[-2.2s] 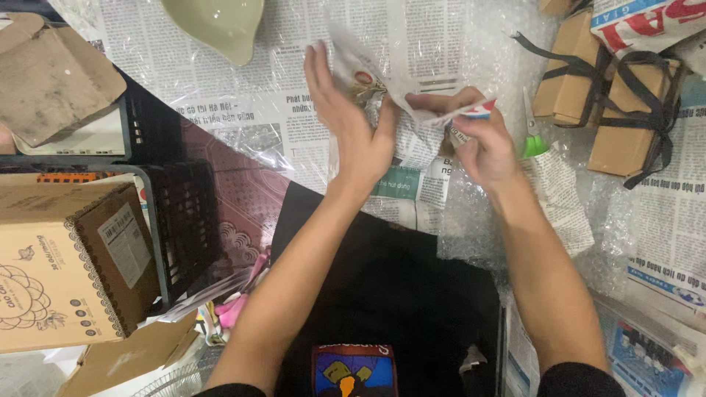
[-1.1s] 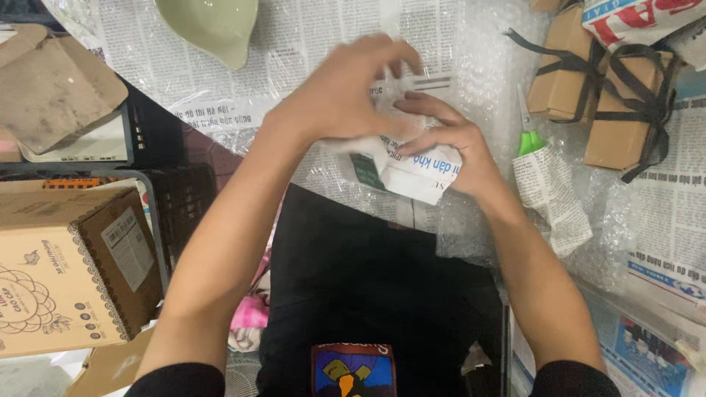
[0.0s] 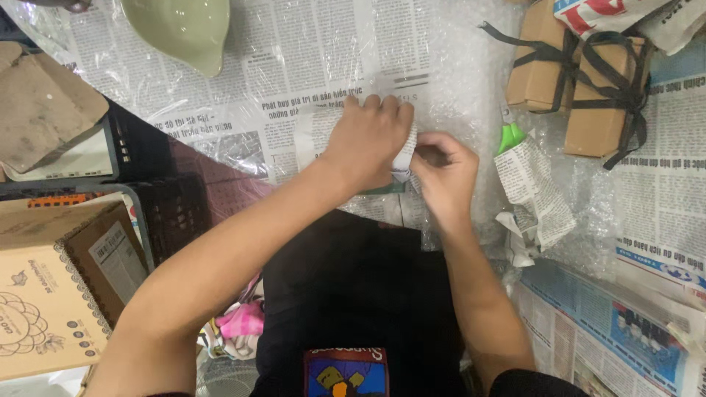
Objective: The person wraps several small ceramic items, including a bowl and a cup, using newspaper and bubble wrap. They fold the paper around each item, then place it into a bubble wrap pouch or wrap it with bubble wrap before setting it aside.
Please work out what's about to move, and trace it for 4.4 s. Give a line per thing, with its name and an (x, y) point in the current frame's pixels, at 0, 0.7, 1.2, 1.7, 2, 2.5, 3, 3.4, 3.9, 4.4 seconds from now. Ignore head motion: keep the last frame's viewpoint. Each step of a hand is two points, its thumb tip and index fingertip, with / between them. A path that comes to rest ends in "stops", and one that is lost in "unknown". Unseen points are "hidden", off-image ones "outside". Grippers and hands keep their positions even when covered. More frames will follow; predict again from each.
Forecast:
newspaper-wrapped ceramic item: (381, 149) (379, 153) (381, 181) (375, 180) (388, 207) (379, 207) (381, 235) (385, 255) (396, 277) (395, 302)
left hand: (377, 160)/(391, 123) (379, 164)/(407, 118) (381, 196)/(429, 139) (386, 207)/(397, 137) (400, 229)/(417, 158) (391, 212)/(394, 152) (401, 217)/(399, 170) (391, 259)/(404, 207) (402, 319)/(393, 211) (390, 325)/(398, 206)
right hand: (407, 154)/(412, 142) (420, 143)/(400, 130) (409, 171)/(412, 147) (420, 173)/(425, 145) (399, 208)/(407, 205) (383, 176)/(398, 167) (377, 203)/(393, 203) (393, 217)/(404, 226) (415, 233)/(422, 247) (390, 262)/(408, 266)

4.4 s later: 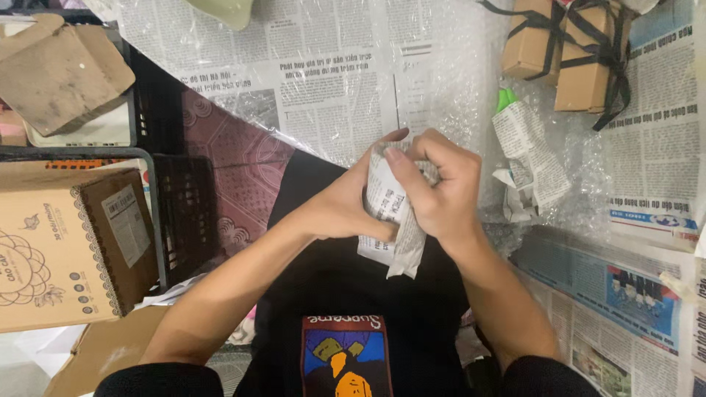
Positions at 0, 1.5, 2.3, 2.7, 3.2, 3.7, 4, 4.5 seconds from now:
newspaper-wrapped ceramic item: (395, 207) (376, 161) (396, 168) (375, 157) (358, 138) (378, 97) (388, 99) (418, 83)
left hand: (389, 232)/(400, 133) (389, 166)/(406, 148) (393, 183)/(416, 175) (382, 157)/(401, 145) (392, 152)/(396, 130) (402, 125)/(364, 88) (395, 104)/(390, 55) (422, 83)/(429, 45)
right hand: (393, 154)/(408, 164) (372, 225)/(390, 137) (384, 227)/(435, 146) (412, 157)/(406, 113) (407, 150)/(392, 115) (436, 89)/(416, 81) (425, 80)/(403, 75) (432, 51)/(405, 64)

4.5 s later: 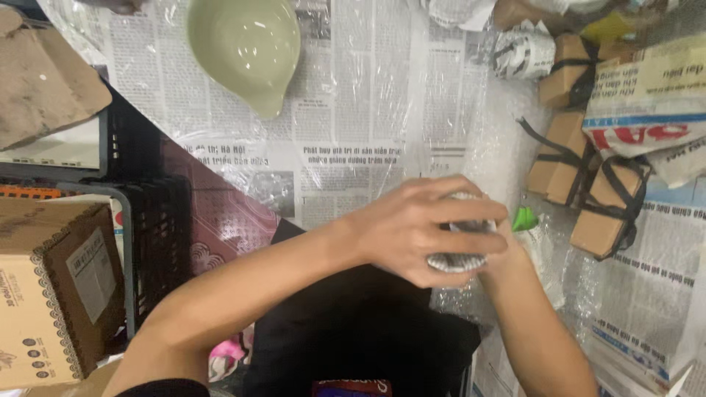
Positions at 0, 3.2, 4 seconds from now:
left hand: (476, 266)/(496, 247) (363, 137)/(362, 125) (397, 184)/(393, 159)

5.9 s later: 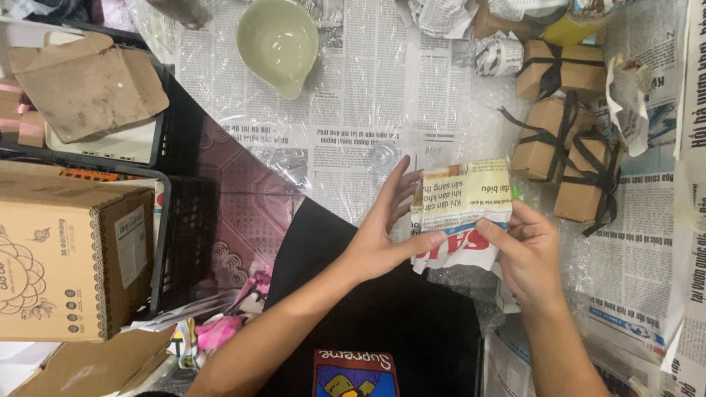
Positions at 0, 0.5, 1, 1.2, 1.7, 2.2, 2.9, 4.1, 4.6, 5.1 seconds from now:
newspaper sheet with red and blue masthead: (463, 215) (449, 214) (384, 184) (389, 190) (385, 195) (385, 195) (385, 195) (376, 264) (382, 275) (397, 335)
left hand: (438, 240)/(406, 161) (408, 232)/(408, 185) (353, 180)/(354, 162) (365, 174)/(360, 164) (365, 180)/(359, 155) (368, 181)/(360, 133) (369, 180)/(357, 132) (341, 241)/(356, 231) (357, 267)/(365, 261) (378, 315)/(389, 310)
right hand: (482, 225)/(484, 199) (470, 228)/(467, 205) (428, 190)/(448, 145) (413, 191)/(425, 146) (400, 193)/(423, 152) (380, 96)/(382, 114) (401, 92)/(412, 126) (425, 249)/(429, 237) (454, 272)/(442, 273) (461, 324)/(427, 317)

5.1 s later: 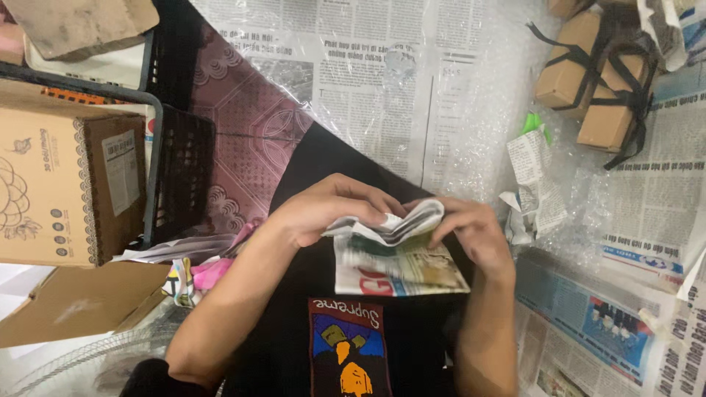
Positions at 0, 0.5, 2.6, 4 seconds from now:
newspaper sheet with red and blue masthead: (397, 248) (379, 213) (365, 100) (417, 12)
left hand: (379, 216)/(391, 214) (350, 168)/(356, 163) (327, 117)/(325, 74) (351, 143)/(309, 84)
right hand: (467, 230)/(429, 233) (388, 273)/(413, 191) outside (434, 104)/(469, 61)

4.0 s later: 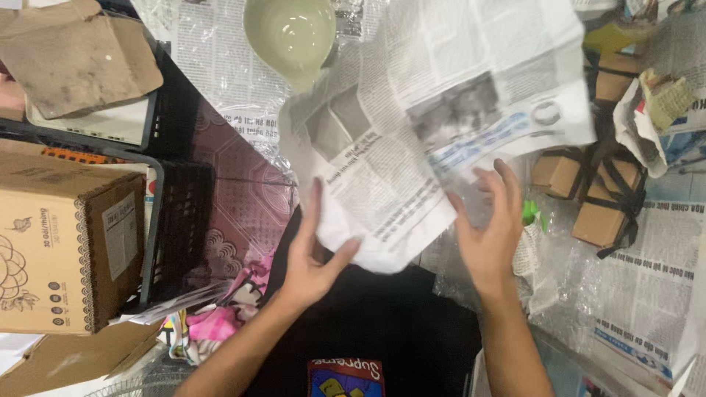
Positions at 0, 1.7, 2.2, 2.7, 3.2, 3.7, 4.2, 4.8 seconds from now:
newspaper sheet with red and blue masthead: (430, 121) (480, 131) (458, 136) (443, 151) (455, 149) (462, 134) (432, 149) (423, 165)
small white ribbed ceramic cup: hidden (322, 42) (403, 177) (420, 216) (423, 218) (410, 206) (406, 220) (410, 226)
left hand: (359, 248)/(318, 187) (321, 12)/(313, 8) (383, 206)/(386, 191) (369, 282)/(379, 215) (383, 256)/(382, 191) (397, 230)/(393, 204) (395, 244)/(393, 219) (402, 244)/(407, 233)
right hand: (442, 204)/(480, 171) (375, 242)/(373, 182) (394, 254)/(389, 238) (406, 247)/(428, 193) (407, 248)/(420, 193) (471, 240)/(488, 205) (417, 270)/(421, 236) (433, 219)/(449, 198)

